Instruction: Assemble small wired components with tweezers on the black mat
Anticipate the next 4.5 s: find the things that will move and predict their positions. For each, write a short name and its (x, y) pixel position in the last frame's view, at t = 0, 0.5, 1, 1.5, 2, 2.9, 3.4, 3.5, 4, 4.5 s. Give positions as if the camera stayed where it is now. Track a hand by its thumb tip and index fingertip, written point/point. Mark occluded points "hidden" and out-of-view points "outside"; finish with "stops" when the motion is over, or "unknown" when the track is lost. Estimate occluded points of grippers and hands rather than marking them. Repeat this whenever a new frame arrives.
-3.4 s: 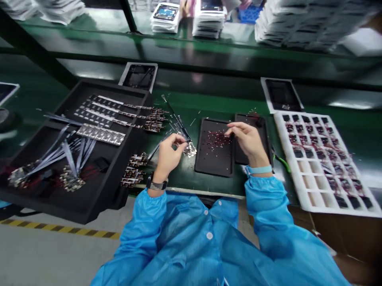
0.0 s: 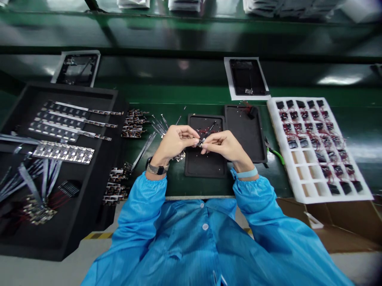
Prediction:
small circuit board with ribbon cable: (201, 143) (201, 144) (190, 129) (183, 125) (177, 120) (199, 144) (199, 145) (199, 145) (199, 148) (200, 143)
small black speaker with red wires: hidden hidden (218, 142) (199, 136) hidden hidden hidden hidden hidden hidden
left hand: (202, 142)/(199, 139) (201, 143)/(198, 140) (191, 128)/(186, 125) (187, 123)/(181, 118) (178, 118)/(176, 116) (199, 145)/(200, 144) (199, 145)/(200, 146) (199, 145)/(200, 146) (200, 149)/(199, 148) (200, 145)/(199, 143)
right hand: (201, 146)/(201, 149) (201, 147)/(201, 149) (205, 147)/(203, 144) (197, 149)/(197, 151) (204, 139)/(206, 140) (200, 149)/(202, 150) (199, 149)/(201, 151) (198, 149)/(201, 151) (199, 152)/(201, 153) (204, 145)/(204, 145)

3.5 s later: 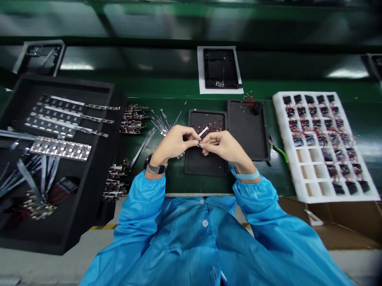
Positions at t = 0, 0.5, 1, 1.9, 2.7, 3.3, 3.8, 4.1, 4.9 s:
small circuit board with ribbon cable: (199, 142) (200, 145) (201, 141) (191, 120) (201, 104) (144, 162) (130, 163) (134, 164) (134, 166)
small black speaker with red wires: hidden hidden hidden hidden hidden (170, 173) (149, 169) (153, 167) hidden
left hand: (200, 142)/(200, 143) (201, 146)/(199, 145) (201, 143)/(200, 140) (194, 123)/(191, 119) (199, 108)/(198, 108) (139, 163)/(142, 163) (120, 160)/(128, 160) (125, 160)/(132, 160) (174, 157)/(177, 151)
right hand: (199, 146)/(202, 148) (200, 149)/(201, 150) (205, 143)/(204, 142) (198, 146)/(195, 142) (223, 118)/(223, 109) (173, 172)/(175, 163) (149, 173)/(150, 169) (154, 171)/(154, 169) (274, 110)/(276, 106)

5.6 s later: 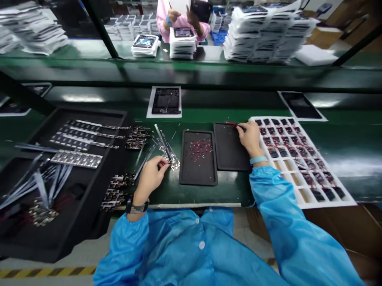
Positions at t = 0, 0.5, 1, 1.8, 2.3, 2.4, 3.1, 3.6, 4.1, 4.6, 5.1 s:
small circuit board with ribbon cable: (169, 164) (182, 150) (191, 143) (194, 146) (195, 152) (196, 152) (195, 156) (195, 157) (196, 157) (182, 143) (176, 139)
small black speaker with red wires: (242, 129) (243, 132) hidden hidden hidden hidden hidden hidden hidden (213, 152) hidden
left hand: (168, 165)/(168, 165) (180, 152)/(179, 153) (190, 145)/(188, 144) (193, 146)/(192, 147) (196, 151)/(194, 150) (195, 151)/(194, 151) (195, 155)/(193, 154) (196, 157)/(193, 156) (196, 157)/(194, 156) (183, 145)/(179, 142) (176, 140)/(174, 137)
right hand: (238, 127)/(237, 126) (243, 125)/(242, 127) (205, 140)/(202, 142) (197, 146)/(199, 149) (197, 152)/(199, 156) (197, 153)/(199, 157) (196, 157)/(197, 159) (196, 159)/(198, 161) (196, 159)/(198, 162) (203, 154)/(202, 154) (193, 157)/(193, 159)

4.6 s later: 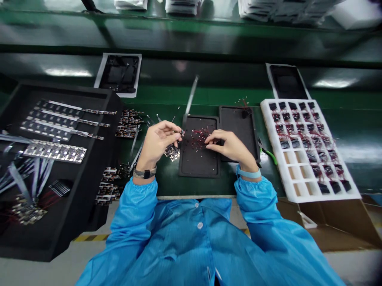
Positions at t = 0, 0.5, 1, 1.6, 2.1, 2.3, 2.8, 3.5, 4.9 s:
small circuit board with ribbon cable: (182, 133) (175, 128) (176, 130) (178, 131) (177, 130) (179, 131) (163, 123) (181, 138) (194, 157)
small black speaker with red wires: (218, 142) hidden hidden hidden hidden hidden (207, 141) hidden hidden
left hand: (183, 136)/(179, 132) (175, 130)/(172, 125) (177, 130)/(175, 127) (180, 132)/(178, 128) (181, 131)/(179, 130) (181, 131)/(179, 128) (167, 123)/(163, 115) (183, 138)/(182, 133) (195, 157)/(196, 156)
right hand: (206, 145)/(205, 144) (195, 146)/(195, 149) (207, 129)/(207, 129) (203, 137)/(203, 135) (203, 137)/(202, 138) (202, 135)/(202, 138) (199, 141)/(199, 143) (209, 143)/(211, 144) (198, 160)/(199, 161)

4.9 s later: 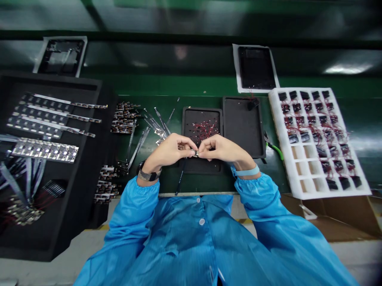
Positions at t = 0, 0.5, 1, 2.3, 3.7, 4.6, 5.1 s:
small circuit board with ribbon cable: (196, 153) (194, 152) (193, 152) (195, 151) (208, 74) stops
small circuit board with ribbon cable: hidden hidden hidden hidden hidden (164, 148) (172, 149)
small black speaker with red wires: hidden hidden hidden hidden hidden (254, 108) (242, 119)
right hand: (199, 157)/(200, 158) (199, 157)/(200, 158) (198, 157)/(198, 157) (197, 156)/(197, 156) (263, 112)/(264, 111) (258, 97)/(252, 106) (244, 106)/(234, 109)

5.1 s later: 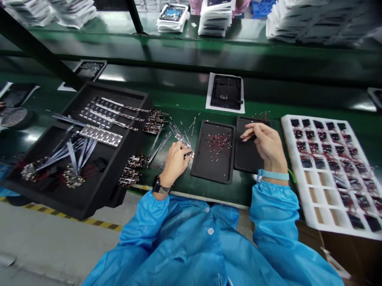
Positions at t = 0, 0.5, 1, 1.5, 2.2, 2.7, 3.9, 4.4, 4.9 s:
small circuit board with ribbon cable: (187, 154) (181, 141) (194, 130) (215, 139) (217, 146) (218, 146) (218, 146) (219, 147) (193, 127)
small black speaker with red wires: (253, 136) (238, 135) hidden hidden hidden hidden hidden hidden (224, 157)
left hand: (190, 156)/(191, 152) (179, 143)/(181, 142) (196, 131)/(189, 124) (216, 138)/(212, 137) (219, 144)/(212, 143) (218, 144)/(211, 144) (219, 145)/(211, 145) (219, 145)/(211, 145) (193, 126)/(188, 125)
right hand: (255, 125)/(247, 127) (239, 131)/(234, 133) (229, 136)/(226, 138) (219, 144)/(217, 147) (218, 148)/(217, 153) (218, 146)/(217, 150) (219, 148)/(218, 150) (218, 148)/(217, 151) (217, 159)/(215, 158)

